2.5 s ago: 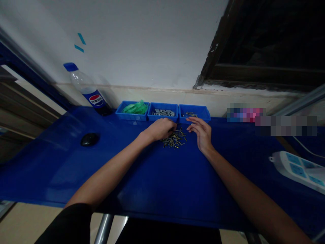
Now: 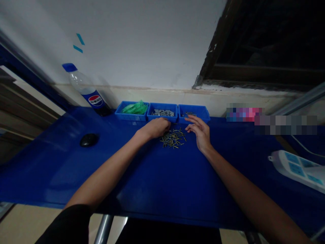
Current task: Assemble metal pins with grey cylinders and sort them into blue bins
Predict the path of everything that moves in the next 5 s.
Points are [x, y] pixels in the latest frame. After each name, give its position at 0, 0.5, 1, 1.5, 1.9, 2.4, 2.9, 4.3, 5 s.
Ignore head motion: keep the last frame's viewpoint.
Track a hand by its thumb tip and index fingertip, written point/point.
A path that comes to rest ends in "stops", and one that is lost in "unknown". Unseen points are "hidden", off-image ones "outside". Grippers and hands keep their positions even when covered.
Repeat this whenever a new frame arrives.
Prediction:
thin metal pin: hidden hidden hidden hidden hidden [179, 124] [189, 119] hidden hidden
left hand: [166, 128]/[166, 131] [175, 126]/[175, 126] [175, 129]/[176, 127] [171, 131]/[177, 133] [169, 129]/[174, 132] [177, 126]/[180, 122] [174, 131]/[177, 128] [177, 125]/[181, 121] [172, 132]/[179, 131]
right hand: [189, 125]/[188, 117] [187, 125]/[185, 119] [184, 125]/[185, 123] [189, 124]/[189, 118] [188, 124]/[188, 118] [181, 128]/[181, 124] [189, 122]/[189, 118] [182, 128]/[182, 125] [189, 124]/[192, 112]

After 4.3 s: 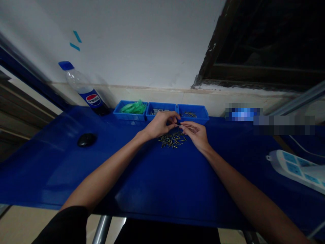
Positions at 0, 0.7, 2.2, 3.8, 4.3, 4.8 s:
left hand: [176, 125]/[180, 121] [171, 132]/[178, 130] [172, 128]/[177, 129] unknown
right hand: [181, 127]/[181, 125] [188, 123]/[191, 112] [188, 125]/[187, 116] [191, 124]/[191, 111] [190, 125]/[190, 113] [189, 125]/[188, 116]

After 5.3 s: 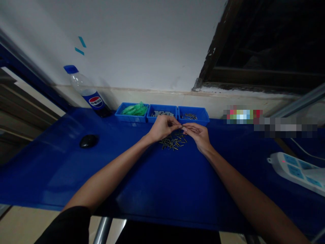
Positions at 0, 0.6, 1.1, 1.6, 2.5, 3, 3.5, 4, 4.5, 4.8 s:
left hand: [181, 127]/[181, 128] [176, 129]/[180, 128] [172, 135]/[179, 138] [175, 128]/[183, 126] [180, 128]/[183, 122] [177, 136]/[184, 137] [176, 134]/[181, 136] [178, 125]/[186, 122] [179, 125]/[183, 122] [182, 126]/[182, 126]
right hand: [183, 129]/[184, 126] [188, 126]/[189, 118] [189, 126]/[190, 117] [188, 126]/[188, 120] [183, 130]/[182, 127] [192, 126]/[192, 114] [192, 126]/[190, 116] [189, 126]/[186, 122] [186, 127]/[183, 125] [184, 130]/[183, 126]

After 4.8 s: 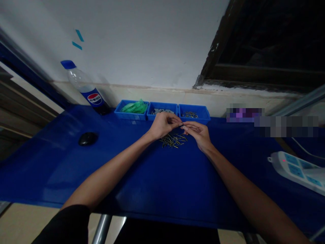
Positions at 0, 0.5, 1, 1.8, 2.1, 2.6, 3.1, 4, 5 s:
left hand: [182, 125]/[182, 124] [176, 130]/[179, 126] unknown
right hand: [184, 128]/[183, 124] [189, 125]/[188, 116] [191, 125]/[190, 115] [188, 126]/[185, 120] [184, 128]/[183, 124] [190, 124]/[188, 119] [191, 125]/[190, 115] [191, 125]/[189, 116] [183, 128]/[182, 125]

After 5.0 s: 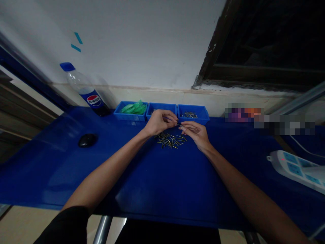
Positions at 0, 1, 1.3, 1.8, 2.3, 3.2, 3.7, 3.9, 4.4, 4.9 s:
pile of metal pins: [171, 140] [171, 140] [171, 140] [171, 140] [171, 140] [171, 140] [171, 140] [171, 140] [167, 138] [164, 136]
thin metal pin: hidden hidden [175, 135] [176, 133] [177, 130] [178, 128] [186, 114] hidden hidden hidden
left hand: [176, 124]/[177, 121] [172, 133]/[176, 138] [171, 131]/[178, 133] [176, 129]/[180, 118] [179, 135]/[179, 118] [171, 131]/[172, 123] [153, 141]/[161, 129] [155, 138]/[162, 131] [161, 134]/[169, 131] [154, 129]/[163, 130]
right hand: [182, 129]/[181, 125] [194, 123]/[191, 117] [193, 124]/[191, 118] [183, 128]/[182, 123] [177, 133]/[175, 127] [183, 127]/[184, 127] [190, 121]/[192, 116] [190, 123]/[192, 114] [174, 135]/[174, 123] [161, 142]/[162, 131]

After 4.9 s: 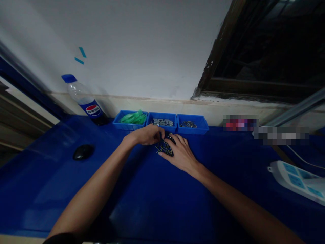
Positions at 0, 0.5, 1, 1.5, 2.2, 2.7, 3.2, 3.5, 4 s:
pile of metal pins: [165, 147] [174, 145] stops
left hand: [155, 140]/[163, 140] [165, 137]/[168, 130] [162, 148]/[168, 135] [156, 146]/[166, 139] [170, 135]/[173, 134] [176, 137]/[173, 135] [158, 147]/[164, 136] [156, 145]/[163, 138] [158, 137]/[167, 133]
right hand: [161, 153]/[162, 141] [170, 143]/[170, 134] [185, 132]/[185, 128] [187, 133]/[186, 128] [183, 135]/[181, 132] [180, 138]/[179, 135] [184, 133]/[186, 124] [185, 135]/[185, 127] [185, 135]/[183, 129]

